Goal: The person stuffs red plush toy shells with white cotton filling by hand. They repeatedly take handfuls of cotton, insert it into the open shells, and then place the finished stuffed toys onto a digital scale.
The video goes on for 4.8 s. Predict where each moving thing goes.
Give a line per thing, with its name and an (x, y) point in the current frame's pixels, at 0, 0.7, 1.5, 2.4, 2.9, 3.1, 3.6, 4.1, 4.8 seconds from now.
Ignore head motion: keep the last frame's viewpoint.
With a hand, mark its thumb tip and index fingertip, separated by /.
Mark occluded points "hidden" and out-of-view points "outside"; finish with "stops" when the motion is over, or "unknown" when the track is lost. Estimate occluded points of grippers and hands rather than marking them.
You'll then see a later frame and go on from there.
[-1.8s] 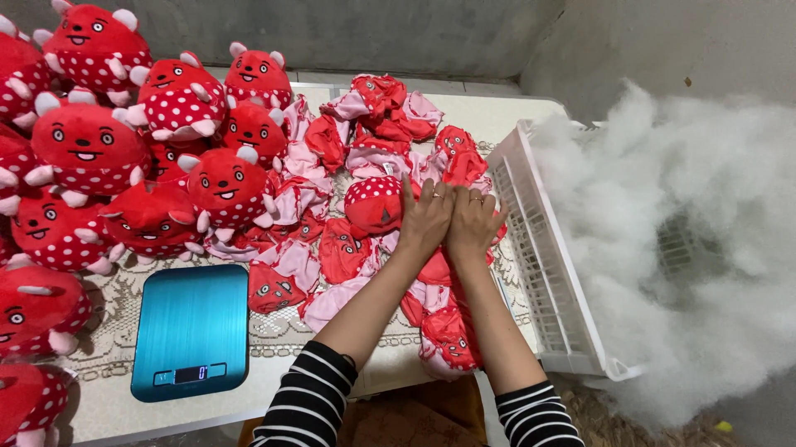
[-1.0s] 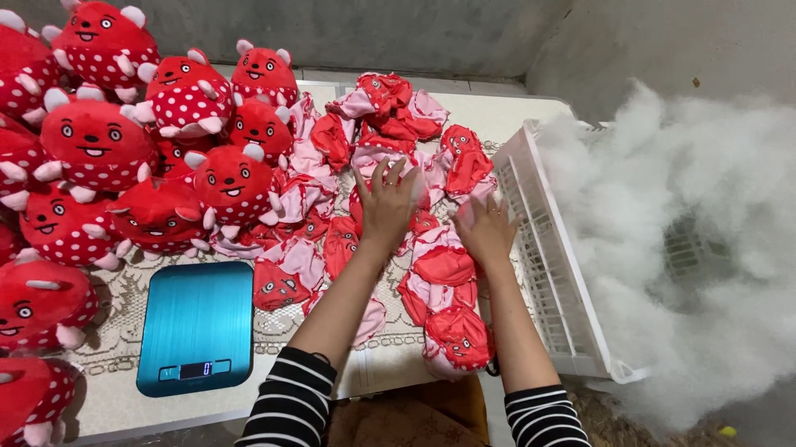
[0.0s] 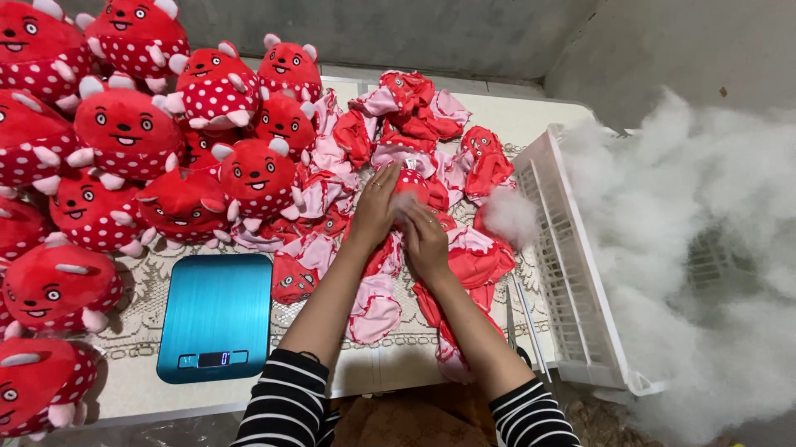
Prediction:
left hand: (400, 194)/(403, 162) (414, 195)/(415, 176) (408, 200)/(408, 168) (392, 223)/(404, 179) (385, 203)/(398, 183) (394, 205)/(403, 192) (386, 197)/(397, 188) (394, 197)/(402, 190) (399, 212)/(417, 192)
right hand: (405, 219)/(401, 208) (411, 182)/(409, 163) (410, 198)/(414, 169) (420, 182)/(413, 178) (409, 231)/(401, 177) (419, 216)/(405, 177) (427, 201)/(411, 186) (403, 210)/(406, 196) (423, 194)/(421, 200)

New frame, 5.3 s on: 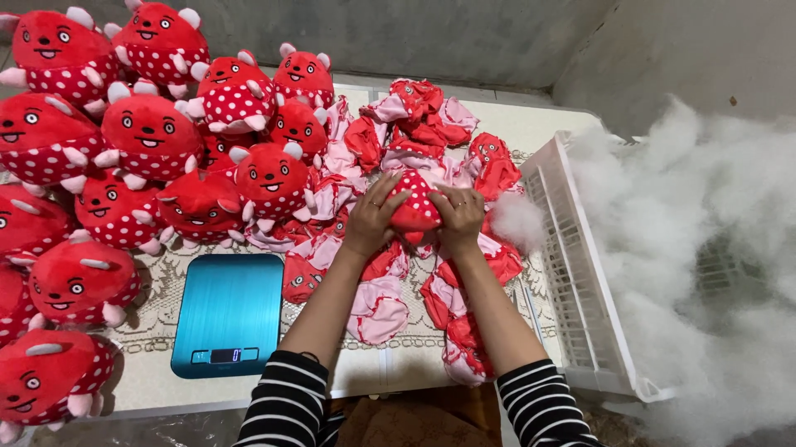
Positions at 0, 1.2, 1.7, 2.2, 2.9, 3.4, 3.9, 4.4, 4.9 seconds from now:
red polka-dot plush toy: (414, 205) (411, 199) (414, 194) (413, 196) (412, 198) (416, 182) (413, 202) (410, 188) (408, 194)
left hand: (399, 215)/(408, 190) (394, 196)/(405, 190) (418, 215)/(424, 194) (403, 200)/(408, 197) (401, 208)/(412, 192) (392, 198)/(411, 171) (400, 215)/(414, 189) (392, 197)/(398, 176) (392, 207)/(389, 181)
right hand: (439, 198)/(427, 193) (431, 199)/(433, 191) (421, 193)/(425, 194) (427, 196)/(418, 184) (418, 209)/(426, 189) (412, 201)/(406, 193) (433, 191)/(423, 188) (416, 202)/(420, 182) (430, 188)/(435, 173)

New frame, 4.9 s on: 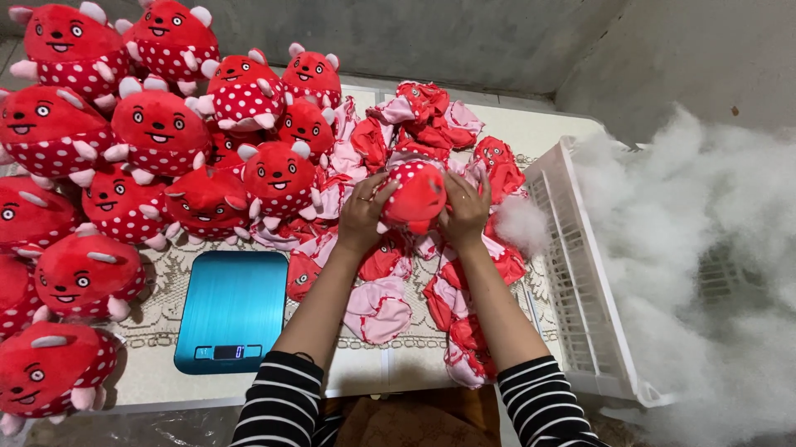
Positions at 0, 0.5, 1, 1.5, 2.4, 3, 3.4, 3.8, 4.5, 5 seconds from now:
red polka-dot plush toy: (413, 195) (419, 204) (407, 202) (406, 196) (320, 183) (202, 275) (201, 285) (195, 282) (201, 282) (203, 286)
left hand: (397, 207)/(395, 181) (401, 209)/(402, 185) (381, 202)/(383, 174) (397, 216)/(379, 181) (321, 218)/(271, 162) (183, 289)/(150, 253) (188, 290)/(169, 260) (176, 292)/(155, 263) (180, 291)/(160, 259) (148, 284)/(141, 255)
right hand: (436, 190)/(441, 174) (426, 211)/(447, 158) (408, 226)/(432, 171) (418, 213)/(452, 172) (358, 204)/(381, 159) (236, 279)/(245, 233) (230, 279)/(214, 254) (228, 270)/(215, 250) (237, 266)/(219, 251) (247, 244)/(234, 229)

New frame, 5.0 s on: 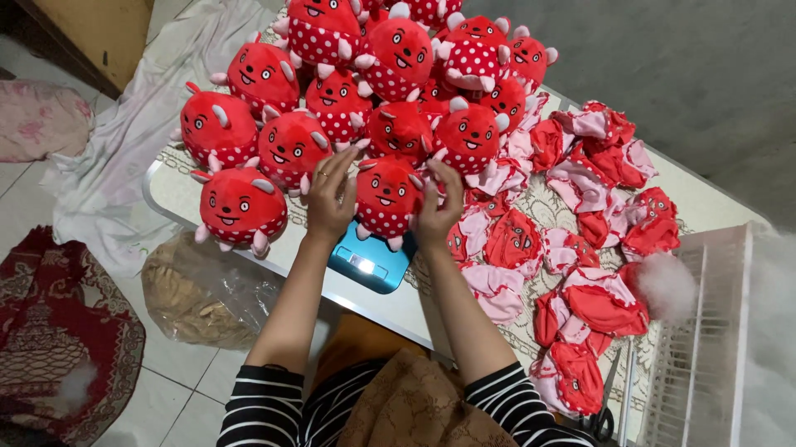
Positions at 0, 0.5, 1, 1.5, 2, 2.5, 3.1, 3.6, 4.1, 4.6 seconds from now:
red polka-dot plush toy: (387, 199) (387, 199) (387, 199) (385, 195) (414, 153) (445, 53) (446, 62) (444, 66) (443, 66) (451, 68)
left hand: (351, 176)/(356, 150) (353, 162)/(368, 153) (353, 163)/(365, 155) (367, 168)/(369, 156) (390, 125)/(396, 115) (427, 37)/(412, 14) (422, 49)/(413, 37) (418, 55)/(411, 44) (417, 56)/(408, 40) (547, 114)/(562, 91)
right hand: (434, 181)/(431, 164) (443, 166)/(433, 160) (441, 167)/(429, 165) (409, 190)/(413, 174) (448, 145)/(447, 135) (483, 38)/(479, 30) (481, 43)/(478, 38) (482, 44)/(478, 38) (478, 45)/(479, 37) (600, 142)/(619, 123)

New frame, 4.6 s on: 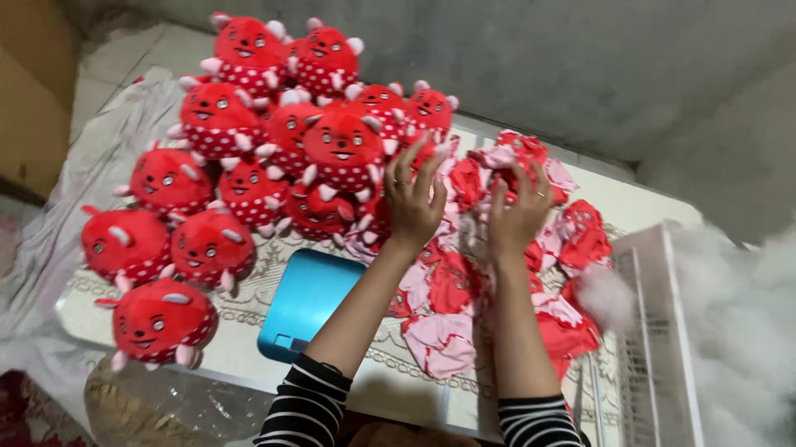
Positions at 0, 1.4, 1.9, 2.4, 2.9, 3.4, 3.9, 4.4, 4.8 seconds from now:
white cotton clump: (606, 298) (490, 243) (490, 244) (499, 238) (498, 229) (492, 245) (496, 242) (490, 239) (507, 235)
left hand: (439, 174)/(446, 153) (477, 251)/(484, 228) (463, 250)/(473, 231) (465, 247)/(469, 225) (483, 251)/(493, 216) (482, 246)/(488, 250) (469, 238)/(478, 243) (484, 250)/(490, 229) (481, 234)/(492, 230)
right hand: (502, 182)/(513, 164) (504, 256)/(504, 244) (522, 260)/(518, 245) (538, 259)/(542, 235) (484, 255)/(495, 234) (490, 259)/(491, 241) (509, 262)/(518, 245) (489, 256)/(506, 223) (495, 242)/(495, 234)

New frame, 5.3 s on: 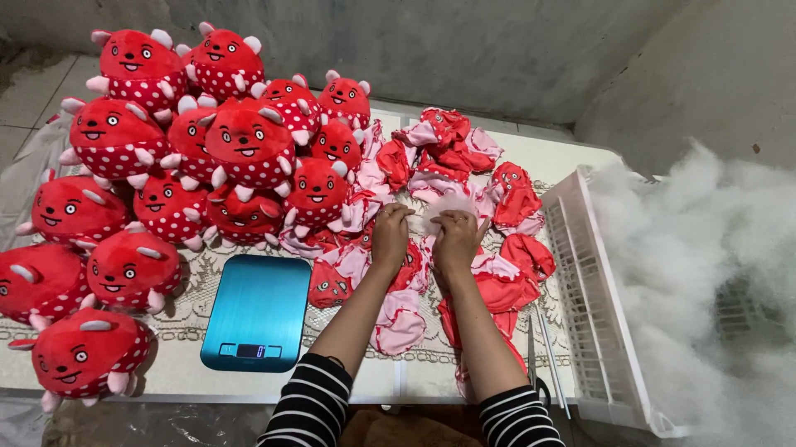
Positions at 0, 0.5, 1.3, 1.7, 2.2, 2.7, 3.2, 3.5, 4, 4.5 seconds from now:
white cotton clump: (446, 212) (446, 211) (431, 225) (430, 230) (427, 225) (426, 221) (432, 217) (431, 219) (429, 228) (434, 225)
left hand: (404, 218)/(415, 214) (410, 225)/(422, 211) (423, 235)/(430, 209) (423, 227)/(433, 220) (411, 235)/(417, 213) (411, 229)/(414, 195) (409, 223)/(414, 203) (416, 222)/(414, 209) (425, 236)/(429, 208) (413, 233)/(421, 214)
right hand: (442, 225)/(432, 224) (430, 222)/(429, 218) (431, 234)/(435, 212) (423, 236)/(425, 196) (430, 233)/(437, 214) (415, 224)/(420, 211) (449, 220)/(450, 216) (428, 229)/(444, 203) (443, 230)/(433, 218) (457, 232)/(456, 211)

